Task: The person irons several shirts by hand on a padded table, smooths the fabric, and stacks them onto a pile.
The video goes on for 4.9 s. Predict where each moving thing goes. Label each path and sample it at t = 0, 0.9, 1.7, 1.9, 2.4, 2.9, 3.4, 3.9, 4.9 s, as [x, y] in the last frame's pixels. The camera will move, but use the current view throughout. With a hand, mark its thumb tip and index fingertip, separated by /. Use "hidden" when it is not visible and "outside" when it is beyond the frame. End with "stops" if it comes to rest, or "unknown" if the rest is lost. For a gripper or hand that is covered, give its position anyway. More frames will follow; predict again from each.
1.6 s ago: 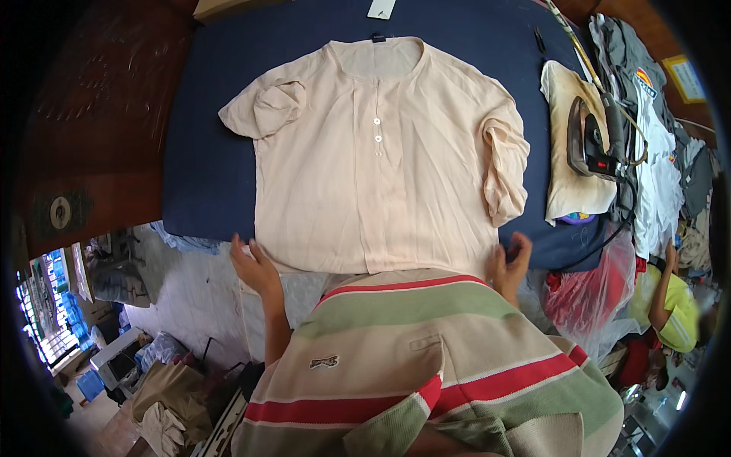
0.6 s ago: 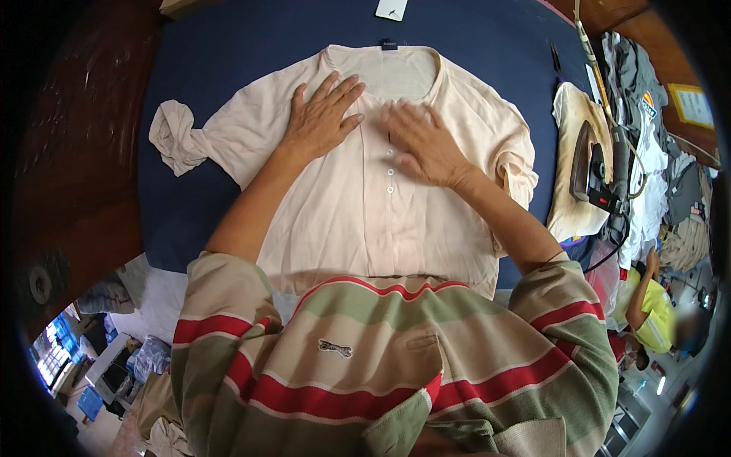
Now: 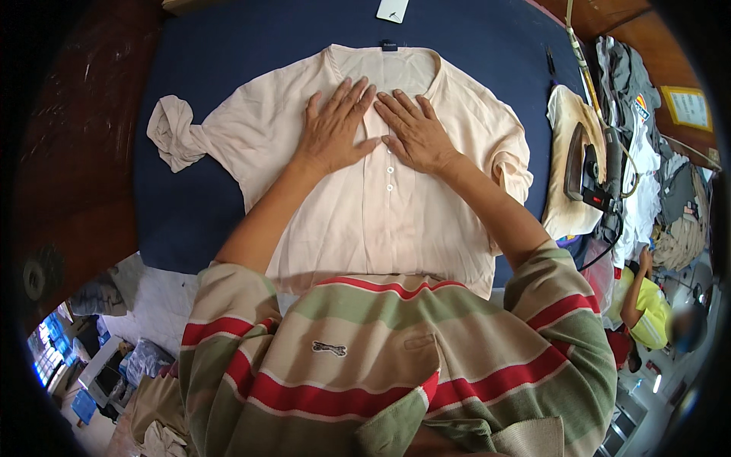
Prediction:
pale peach buttoned blouse: [383, 183] [381, 188] [374, 188] [363, 213] [165, 429] [142, 439] [124, 423] [123, 432] outside
left hand: [377, 138]/[372, 89] [249, 235]/[240, 234] [238, 215]/[233, 216] [205, 242]/[211, 234] outside outside outside outside unknown
right hand: [386, 136]/[379, 101] [502, 237]/[511, 243] [478, 219]/[487, 212] [500, 185]/[500, 179] unknown

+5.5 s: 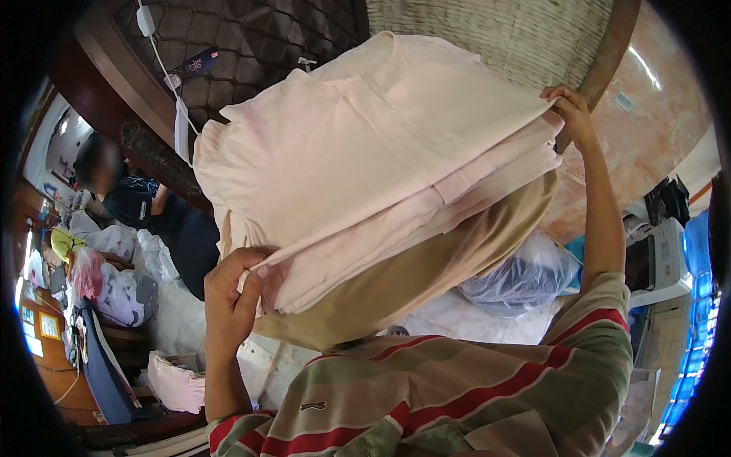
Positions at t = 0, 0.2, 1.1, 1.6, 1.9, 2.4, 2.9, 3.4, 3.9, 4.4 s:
pale peach buttoned blouse: [371, 149] [372, 154] [380, 155] [416, 136] [371, 106] [266, 179] [263, 184] [263, 186] [258, 182] [251, 196]
left hand: [264, 267]/[268, 263] [287, 281]/[286, 274] [358, 255]/[360, 211] [386, 138]/[389, 118] [348, 106]/[346, 87] [221, 178]/[207, 168] [214, 179]/[200, 171] [207, 181]/[194, 175] [192, 167]/[191, 156] [214, 196]/[190, 185]
right hand: [556, 97]/[553, 97] [559, 111]/[554, 112] [541, 146]/[524, 122] [542, 78]/[536, 73] [212, 25]/[194, 23] [368, 70]/[364, 65] [368, 50]/[353, 46] [392, 46]/[366, 36] [385, 65]/[361, 57] [382, 131]/[351, 120]

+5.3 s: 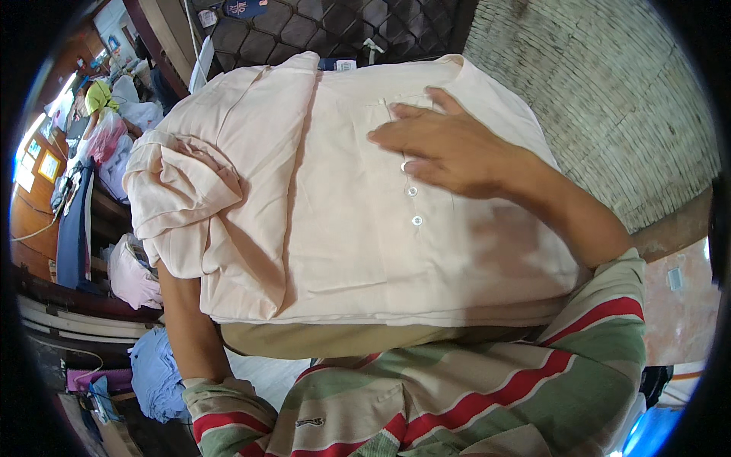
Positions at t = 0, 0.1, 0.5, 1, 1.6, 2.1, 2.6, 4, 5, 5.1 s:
pale peach buttoned blouse: [226, 177] [224, 180] [221, 174] [227, 182] [225, 178] [223, 177] [200, 168] [395, 197] [400, 183] [398, 182]
left hand: [178, 157]/[167, 144] [175, 158]/[169, 146] [181, 162]/[165, 147] [198, 168]/[186, 143] [177, 160]/[165, 151] [180, 160]/[164, 145] [199, 121]/[187, 93] [261, 100]/[252, 82] [294, 106]/[300, 68] [330, 118]/[342, 78]
right hand: [408, 162]/[381, 131] [442, 127]/[418, 98] [438, 131]/[420, 100] [431, 167]/[408, 124] [422, 168]/[405, 129] [490, 93]/[461, 40] [533, 88]/[514, 59] [521, 112]/[523, 111] [534, 102]/[525, 107] [535, 108]/[527, 111]

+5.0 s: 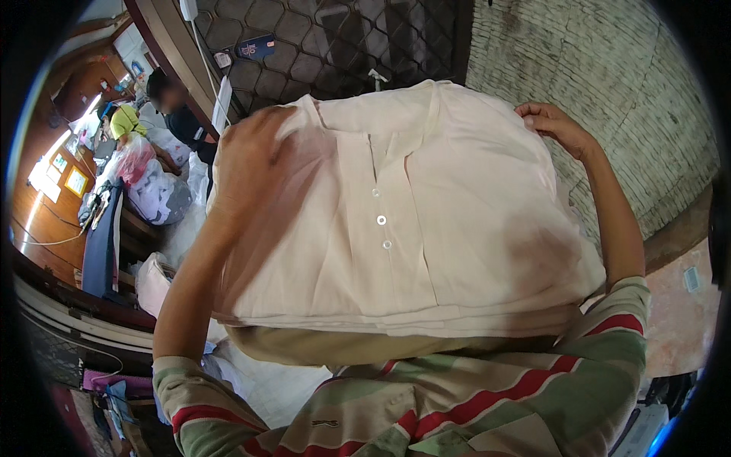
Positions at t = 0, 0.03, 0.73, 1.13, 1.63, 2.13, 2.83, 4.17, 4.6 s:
pale peach buttoned blouse: [394, 206] [400, 206] [415, 203] [425, 201] [425, 185] [427, 178] [384, 219] [312, 210] [312, 210]
left hand: [295, 143]/[298, 110] [325, 152]/[332, 117] [435, 119]/[447, 98] [395, 105]/[416, 87] [352, 76]/[363, 50] [347, 73]/[356, 45] [270, 322]/[266, 280] [202, 256]/[200, 254] [225, 340]/[229, 337]
right hand: [521, 114]/[515, 121] [522, 120]/[518, 124] [521, 112]/[520, 113] [523, 161]/[511, 150] [539, 152]/[515, 130] [570, 71]/[569, 68] [575, 251]/[557, 225] [301, 101]/[293, 88] unknown

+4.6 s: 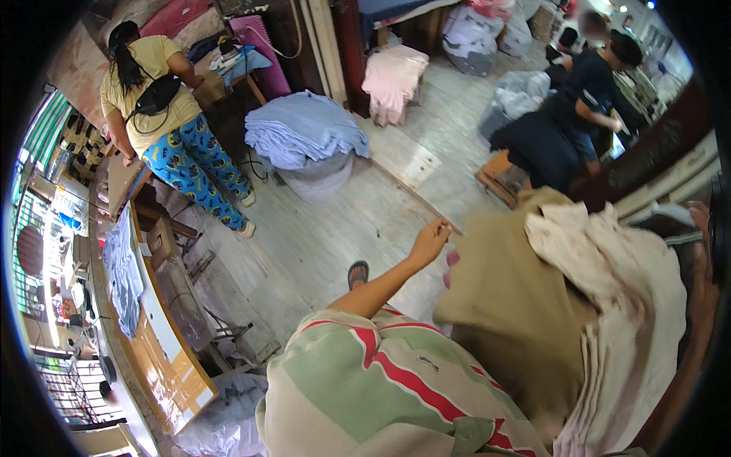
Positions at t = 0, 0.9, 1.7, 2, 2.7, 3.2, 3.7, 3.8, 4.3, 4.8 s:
pale peach blouse with hang tag: [394, 75] [394, 75] [394, 75] [389, 78] [378, 57] [375, 66] [372, 71] [375, 68] [391, 81] [384, 79]
left hand: [447, 228]/[447, 228] [340, 190]/[340, 194] [371, 82]/[362, 82] [368, 85]/[363, 88] [408, 32]/[406, 31] [357, 74]/[353, 73] [371, 206]/[371, 214] [361, 191]/[358, 204] [172, 135]/[156, 139] [183, 142]/[167, 143]

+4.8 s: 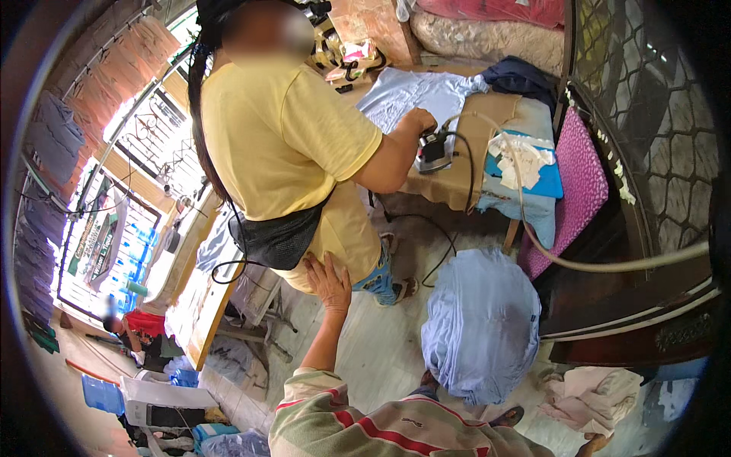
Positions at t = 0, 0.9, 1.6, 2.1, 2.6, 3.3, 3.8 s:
pale peach blouse with hang tag: [592, 400] [592, 394] [551, 355] [444, 307] [466, 339] outside [633, 454]
left hand: [346, 267]/[326, 249] [372, 331]/[372, 329] [572, 311]/[579, 306] [434, 264]/[454, 242] [457, 301]/[477, 281] [598, 437]/[602, 429] unknown
right hand: [608, 415]/[611, 418] [603, 418]/[607, 419] [585, 315]/[589, 300] [466, 261]/[452, 238] [505, 312]/[495, 303] [626, 452]/[629, 439] unknown

